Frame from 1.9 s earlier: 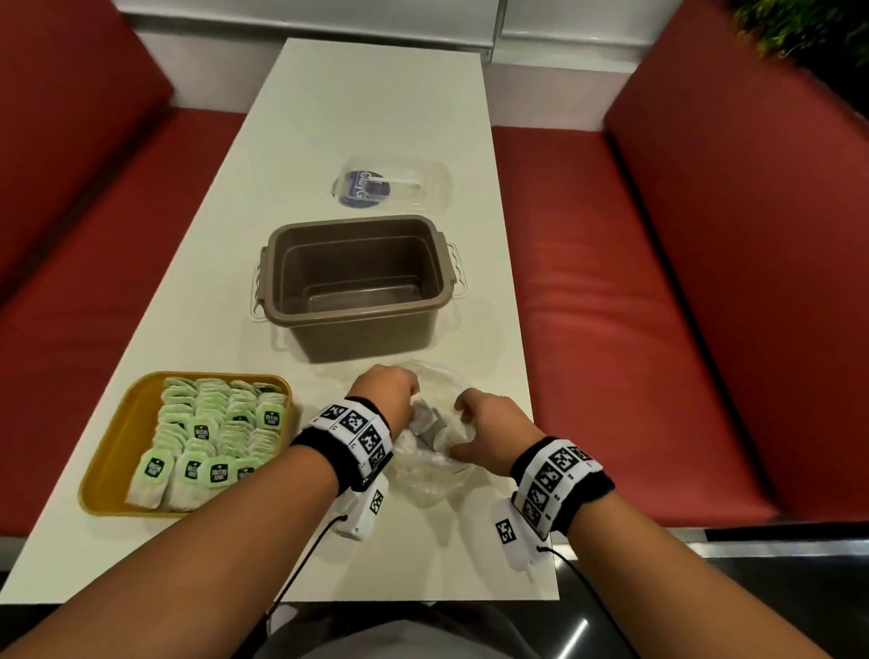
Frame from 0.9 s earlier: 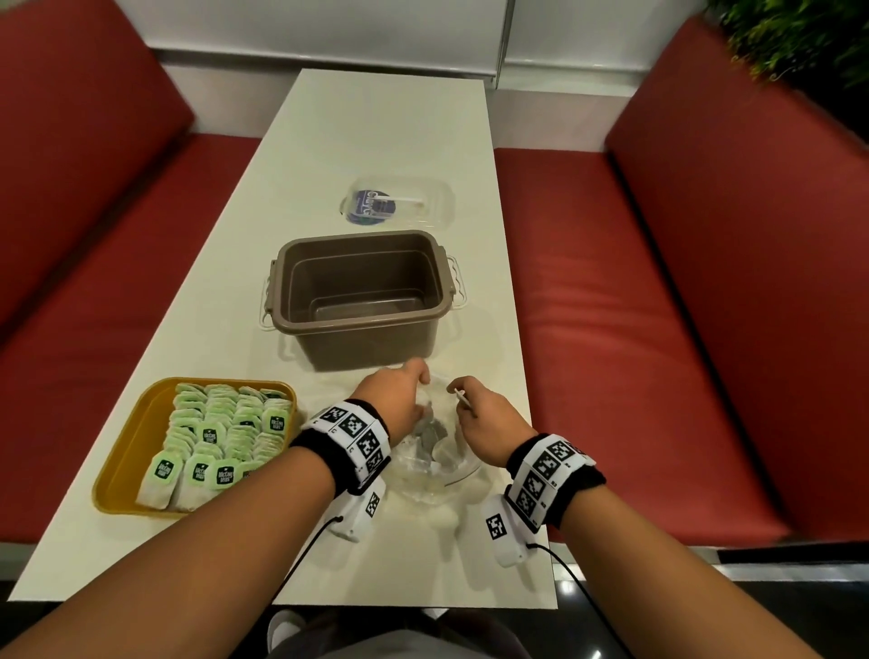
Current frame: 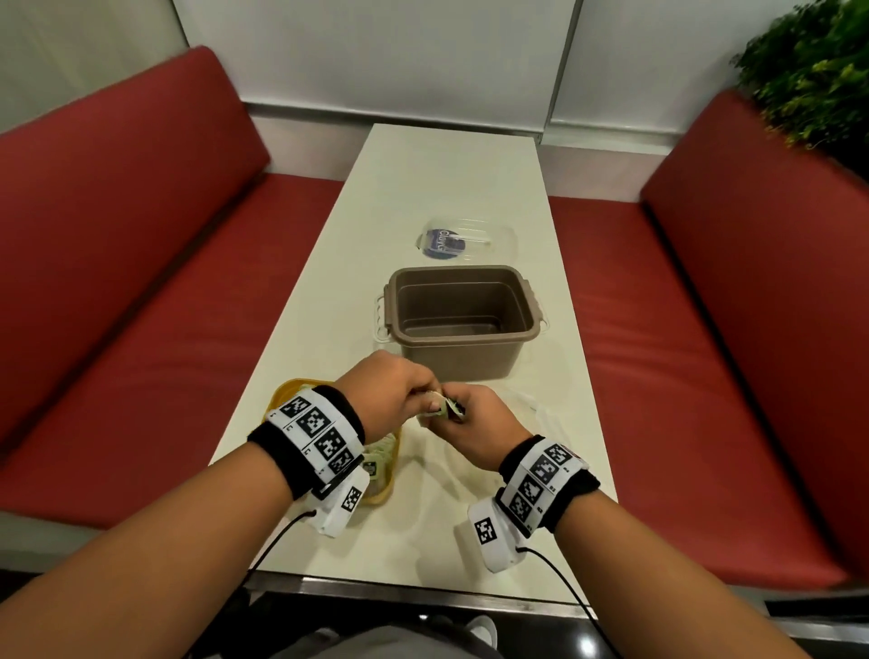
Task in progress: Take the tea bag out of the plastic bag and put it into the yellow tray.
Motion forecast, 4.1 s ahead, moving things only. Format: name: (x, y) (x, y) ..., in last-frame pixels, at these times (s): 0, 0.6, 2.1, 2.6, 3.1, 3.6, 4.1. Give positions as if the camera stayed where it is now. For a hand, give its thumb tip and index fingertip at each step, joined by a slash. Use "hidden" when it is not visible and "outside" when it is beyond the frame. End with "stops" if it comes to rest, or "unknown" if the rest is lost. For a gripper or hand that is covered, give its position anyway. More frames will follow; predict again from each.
clear plastic bag: (486, 459) (486, 459) (486, 459) (486, 459) (486, 459) (533, 453) (484, 426)
green-tagged tea bag: (433, 409) (304, 452) hidden hidden hidden hidden hidden
green-tagged tea bag: (455, 408) (383, 410) (335, 469) (345, 473) hidden hidden hidden
left hand: (437, 401)/(436, 401) (305, 451)/(317, 436) (338, 463)/(346, 448) (344, 483)/(349, 436) (501, 415)/(503, 411) (522, 432)/(515, 424) (536, 421)/(531, 417)
right hand: (422, 416)/(427, 418) (389, 410)/(386, 423) (389, 437)/(403, 408) (397, 449)/(403, 409) (523, 433)/(522, 417) (532, 470)/(534, 414) (548, 426)/(553, 425)

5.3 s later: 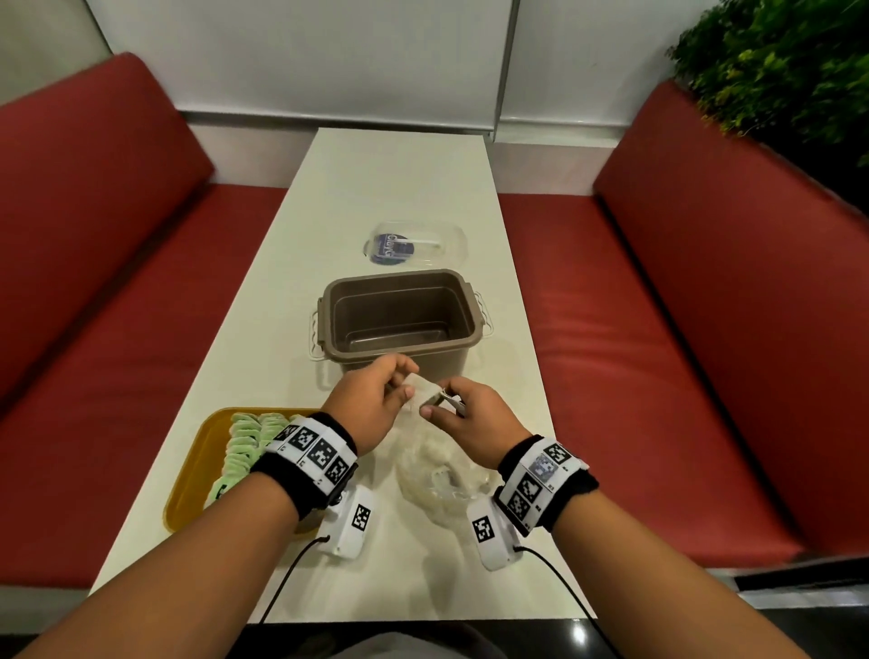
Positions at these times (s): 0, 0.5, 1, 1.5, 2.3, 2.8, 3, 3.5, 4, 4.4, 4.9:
clear plastic bag: (443, 473) (443, 473) (443, 473) (443, 473) (443, 473) (443, 473) (443, 473) (443, 473) (443, 473) (458, 474) (450, 457)
green-tagged tea bag: (434, 401) (360, 395) (308, 398) (291, 415) hidden hidden hidden hidden hidden hidden hidden
green-tagged tea bag: (452, 402) (381, 393) (338, 402) (334, 411) (339, 438) (302, 435) (277, 456) (281, 505) hidden hidden hidden
left hand: (410, 386)/(417, 373) (363, 400)/(357, 390) (296, 389)/(292, 394) (287, 406)/(284, 410) (323, 500)/(318, 458) (296, 437)/(304, 430) (273, 449)/(281, 442) (283, 524)/(285, 481) (430, 451)/(435, 440) (456, 475)/(446, 458) (474, 435)/(464, 415)
right hand: (418, 409)/(429, 404) (357, 407)/(366, 403) (304, 418)/(309, 418) (316, 421)/(311, 418) (342, 453)/(339, 414) (305, 454)/(309, 421) (319, 451)/(331, 423) (339, 466)/(348, 432) (456, 445)/(454, 431) (475, 494)/(474, 436) (470, 439)/(476, 436)

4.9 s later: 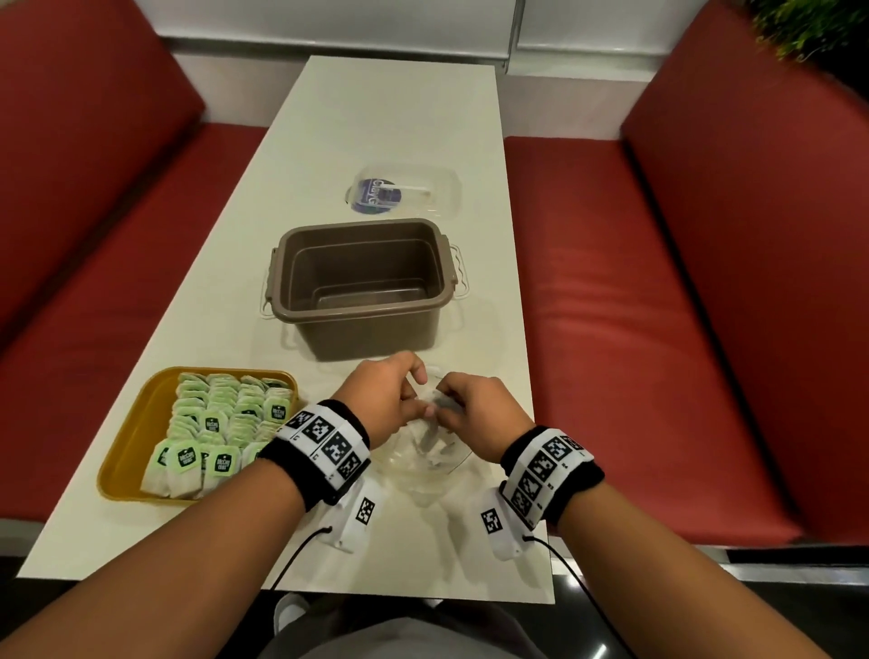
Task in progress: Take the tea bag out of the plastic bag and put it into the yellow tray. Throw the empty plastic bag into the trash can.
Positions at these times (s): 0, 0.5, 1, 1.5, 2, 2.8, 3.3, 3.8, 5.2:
green-tagged tea bag: (428, 428) (393, 427) (319, 406) (166, 388) (137, 474) (118, 482) hidden hidden hidden
green-tagged tea bag: (445, 401) (437, 393) (352, 401) (229, 395) (182, 424) (160, 425) (160, 472) (170, 470) (187, 466)
left hand: (432, 408)/(422, 386) (377, 415)/(395, 400) (334, 388)/(337, 388) (188, 376)/(201, 366) (144, 470)/(173, 442) (185, 410)/(187, 404) (178, 465)/(193, 439) (188, 484)/(193, 433) (424, 401)/(429, 386)
right hand: (430, 411)/(438, 408) (449, 400)/(435, 392) (338, 410)/(342, 406) (239, 392)/(236, 404) (212, 411)/(221, 418) (190, 429)/(198, 427) (277, 430)/(298, 400) (281, 432)/(309, 389) (450, 437)/(475, 384)

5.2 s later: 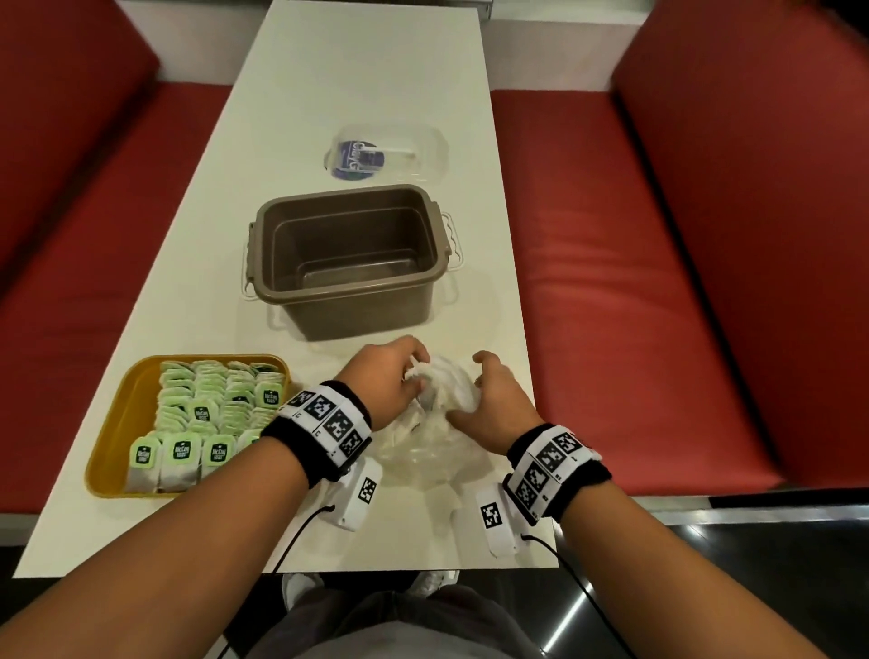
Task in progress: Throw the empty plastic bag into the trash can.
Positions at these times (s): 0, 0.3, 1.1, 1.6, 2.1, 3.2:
clear plastic bag: (432, 425) (364, 425) (364, 425) (364, 425) (364, 425) (425, 421)
green-tagged tea bag: (424, 386) (410, 365) (275, 364) (183, 434) (215, 459) hidden
left hand: (422, 379)/(426, 363) (400, 370)/(416, 346) (273, 351)/(271, 350) (186, 444)/(200, 412) (215, 483)/(219, 430) (402, 410)/(406, 364)
right hand: (450, 413)/(473, 358) (424, 366)/(415, 373) (288, 387)/(283, 351) (267, 411)/(292, 368) (273, 431)/(287, 380) (447, 415)/(456, 390)

